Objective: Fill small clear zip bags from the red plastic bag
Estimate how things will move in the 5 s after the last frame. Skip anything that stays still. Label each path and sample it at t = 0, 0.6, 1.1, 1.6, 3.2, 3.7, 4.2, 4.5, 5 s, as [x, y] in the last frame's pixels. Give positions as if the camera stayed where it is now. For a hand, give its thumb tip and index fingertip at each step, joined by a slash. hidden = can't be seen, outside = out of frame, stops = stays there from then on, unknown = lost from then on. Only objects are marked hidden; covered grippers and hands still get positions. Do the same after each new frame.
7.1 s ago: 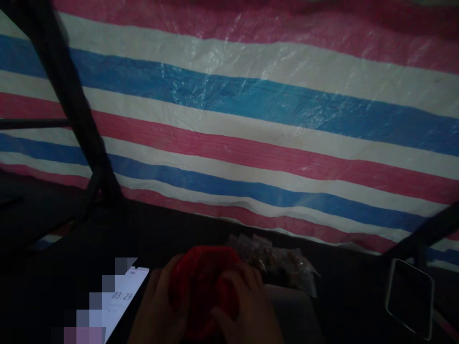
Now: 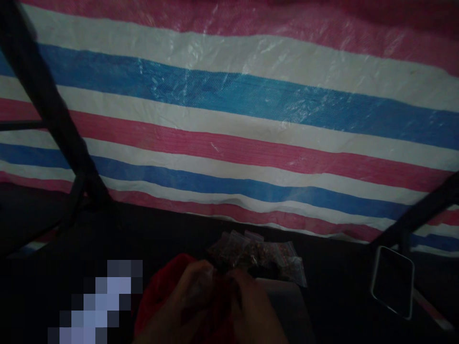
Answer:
red plastic bag: [183, 301] [183, 301] [189, 298] [188, 296] hidden [173, 292] stops
small clear zip bag: [202, 286] [202, 297] [210, 284] [212, 286] [321, 281] [320, 284] [317, 289] stops
small clear zip bag: [295, 271] [295, 271] [295, 271] [295, 271] [295, 271] [296, 269] [214, 271] [203, 269] [198, 274]
left hand: [208, 305]/[213, 270] [210, 292]/[214, 282] [189, 297]/[196, 266] [187, 276]/[194, 270] unknown

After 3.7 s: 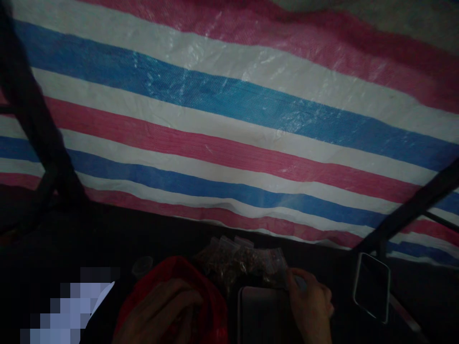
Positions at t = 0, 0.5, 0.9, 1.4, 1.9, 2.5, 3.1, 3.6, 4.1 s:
small clear zip bag: [285, 277] [201, 281] [188, 280] [180, 286] [172, 280] [170, 277] [189, 294] [248, 267] [307, 293]
right hand: [288, 269]/[286, 274] [204, 285]/[219, 253] [193, 294]/[205, 259] [196, 282]/[213, 259] [194, 300]/[184, 284] [228, 283]/[213, 273] [192, 310]/[191, 269] [266, 266]/[266, 254] [329, 302]/[325, 286]

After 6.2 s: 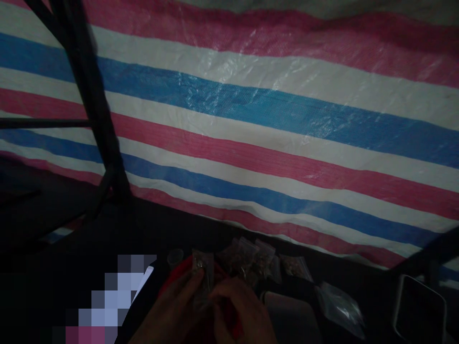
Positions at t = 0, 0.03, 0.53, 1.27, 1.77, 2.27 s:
small clear zip bag: [202, 274] [202, 274] [198, 269] [214, 293] [304, 266] [338, 297]
left hand: [205, 273]/[208, 268] [205, 272]/[207, 265] [200, 271]/[197, 246] [214, 286]/[219, 262] [212, 297]/[216, 258] [202, 280]/[206, 253]
right hand: [224, 307]/[207, 301] [227, 307]/[209, 301] [255, 290]/[240, 288] [222, 309]/[210, 275] [322, 288]/[322, 284] [337, 303]/[341, 294]

